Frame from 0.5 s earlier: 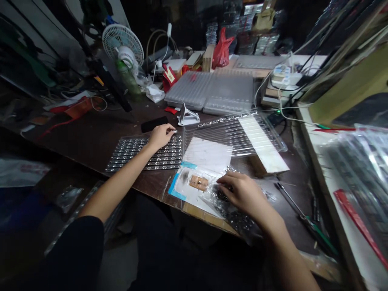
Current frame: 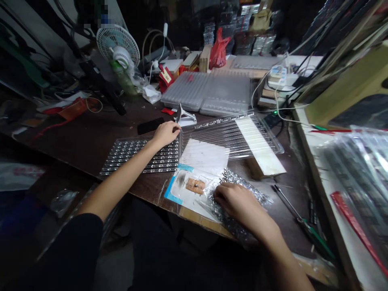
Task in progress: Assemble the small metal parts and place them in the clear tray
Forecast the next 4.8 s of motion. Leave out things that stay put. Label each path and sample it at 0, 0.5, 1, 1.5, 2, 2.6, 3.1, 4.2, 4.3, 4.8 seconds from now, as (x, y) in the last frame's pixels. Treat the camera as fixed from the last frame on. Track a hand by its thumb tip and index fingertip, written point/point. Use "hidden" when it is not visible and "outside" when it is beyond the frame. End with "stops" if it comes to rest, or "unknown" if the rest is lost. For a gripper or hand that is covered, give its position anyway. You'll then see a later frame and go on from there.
small silver metal part: (197, 127) (196, 131) (194, 185) (192, 183) (186, 179) (201, 184) (199, 184) (168, 134) (169, 134) hidden
left hand: (179, 130)/(181, 129) (194, 133)/(195, 132) (192, 183)/(195, 183) (189, 181)/(192, 182) (187, 181)/(189, 179) (200, 185)/(200, 185) (198, 183)/(199, 183) (170, 134)/(172, 133) (168, 134)/(170, 134) (194, 126)/(197, 125)
right hand: (221, 195)/(219, 201) (219, 194)/(216, 199) (214, 184)/(209, 186) (204, 181)/(199, 182) (200, 188)/(195, 185) (216, 194)/(215, 199) (212, 195)/(210, 197) (207, 186)/(200, 184) (212, 187)/(209, 187) (220, 195)/(217, 201)

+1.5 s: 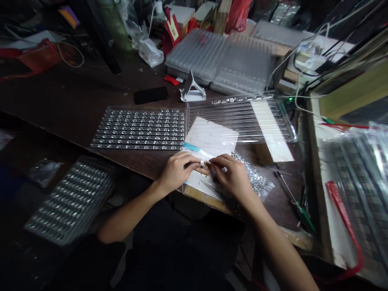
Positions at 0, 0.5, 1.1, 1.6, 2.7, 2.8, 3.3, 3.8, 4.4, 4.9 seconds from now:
small silver metal part: (201, 164) (194, 160) (209, 166) (207, 166) (173, 107) (174, 108) hidden hidden hidden hidden
small silver metal part: (215, 102) (215, 102) (215, 102) (215, 102) (215, 102) (215, 102) (209, 101) (213, 126) (201, 165) (191, 162)
left hand: (198, 162)/(201, 163) (194, 161)/(196, 160) (208, 167)/(209, 167) (207, 165)/(208, 165) (175, 108)/(177, 108) (173, 108)/(174, 109) (205, 102)/(208, 101) (211, 126)/(213, 124) (200, 167)/(200, 167) (191, 164)/(192, 162)
right hand: (213, 163)/(207, 163) (208, 170)/(201, 166) (223, 177)/(222, 181) (219, 177)/(217, 179) (216, 169)/(208, 165) (221, 170)/(216, 169) (228, 178)/(224, 183) (228, 170)/(221, 170) (219, 169)/(214, 168) (204, 169)/(200, 173)

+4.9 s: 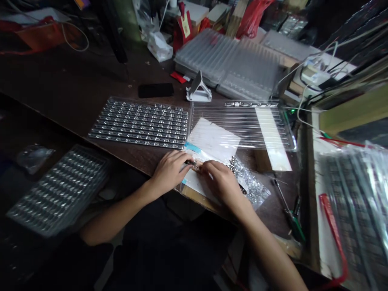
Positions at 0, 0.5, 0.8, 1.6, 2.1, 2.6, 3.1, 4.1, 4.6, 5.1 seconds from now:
small silver metal part: (192, 162) (207, 167) (208, 168) (193, 161) (185, 104) (180, 107) hidden hidden hidden hidden
small silver metal part: (229, 104) (229, 104) (229, 104) (229, 104) (229, 104) (229, 104) (220, 100) (201, 165) (201, 167) (194, 163)
left hand: (192, 164)/(193, 162) (207, 167)/(207, 166) (206, 169)/(207, 168) (191, 162)/(194, 149) (184, 105)/(187, 103) (180, 105)/(180, 107) (216, 102)/(219, 101) (201, 166)/(202, 164) (201, 168)/(203, 167) (193, 162)/(195, 161)
right hand: (204, 170)/(200, 174) (218, 173)/(216, 172) (221, 176)/(215, 175) (205, 171)/(197, 170) (210, 170)/(200, 165) (226, 172)/(221, 173) (226, 181)/(220, 183) (225, 165)/(220, 166) (218, 167)/(212, 166) (203, 170)/(199, 169)

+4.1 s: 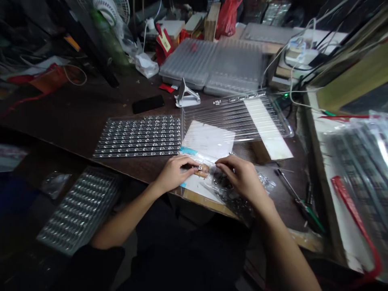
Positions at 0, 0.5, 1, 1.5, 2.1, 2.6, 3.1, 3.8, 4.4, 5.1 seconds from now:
small silver metal part: (198, 167) (198, 169) (191, 166) (204, 167) (205, 169) (193, 166) (174, 112) hidden hidden hidden
small silver metal part: (217, 103) (217, 103) (217, 103) (217, 103) (217, 103) (217, 103) (217, 103) (217, 103) (218, 105) (200, 169)
left hand: (197, 167)/(198, 166) (198, 170)/(199, 168) (189, 166)/(191, 164) (204, 168)/(203, 167) (205, 169)/(204, 169) (192, 167)/(190, 155) (174, 113)/(175, 112) (189, 106)/(192, 106) (216, 108)/(217, 106) (201, 170)/(200, 168)
right hand: (219, 163)/(215, 165) (214, 166)/(208, 166) (199, 171)/(196, 171) (218, 175)/(217, 175) (219, 168)/(213, 169) (204, 169)/(197, 170) (208, 167)/(200, 160) (226, 179)/(221, 182) (225, 170)/(213, 171) (219, 166)/(211, 165)

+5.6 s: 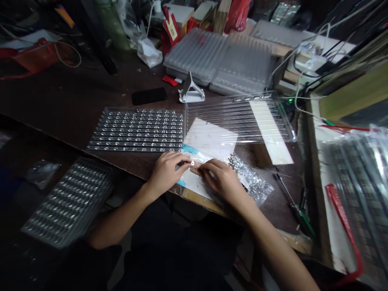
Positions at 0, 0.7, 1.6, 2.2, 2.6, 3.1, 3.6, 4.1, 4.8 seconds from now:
small silver metal part: (190, 163) (206, 168) (201, 167) (198, 167) (177, 146) (178, 110) hidden hidden hidden
small silver metal part: hidden hidden hidden hidden hidden hidden hidden (245, 97) (201, 169)
left hand: (192, 164)/(192, 163) (208, 170)/(207, 170) (202, 169)/(201, 159) (197, 168)/(195, 158) (178, 146)/(179, 142) (179, 110)/(179, 111) (194, 101)/(195, 101) (244, 100)/(243, 100) (200, 170)/(203, 169)
right hand: (205, 170)/(199, 169) (216, 179)/(215, 181) (214, 178)/(216, 177) (211, 169)/(205, 170) (205, 173)/(196, 171) (213, 167)/(206, 164) (226, 182)/(222, 184) (226, 177)/(220, 179) (220, 172)/(213, 172)

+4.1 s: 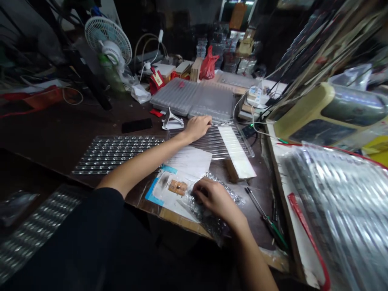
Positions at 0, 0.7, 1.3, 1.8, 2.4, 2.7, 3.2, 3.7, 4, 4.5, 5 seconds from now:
small silver metal part: (212, 124) (177, 186) (169, 184) (183, 184) (183, 185) (179, 184) (155, 140) (158, 134) (155, 134) hidden hidden
small silver metal part: hidden hidden hidden hidden hidden hidden hidden hidden hidden (217, 122) (177, 171)
left hand: (210, 126)/(211, 126) (177, 186)/(179, 185) (169, 185)/(172, 182) (184, 186)/(183, 185) (183, 186)/(182, 185) (178, 185)/(177, 173) (155, 141)/(157, 139) (157, 135)/(158, 136) (156, 133)/(158, 133) (218, 123)/(217, 122) (178, 169)/(181, 168)
right hand: (199, 191)/(193, 193) (194, 186)/(187, 187) (177, 189)/(173, 192) (191, 192)/(192, 193) (192, 191)/(192, 193) (189, 184)/(185, 185) (180, 188)/(175, 188) (192, 182)/(187, 182) (198, 195)/(196, 194) (202, 195)/(197, 195) (194, 183)/(190, 184)

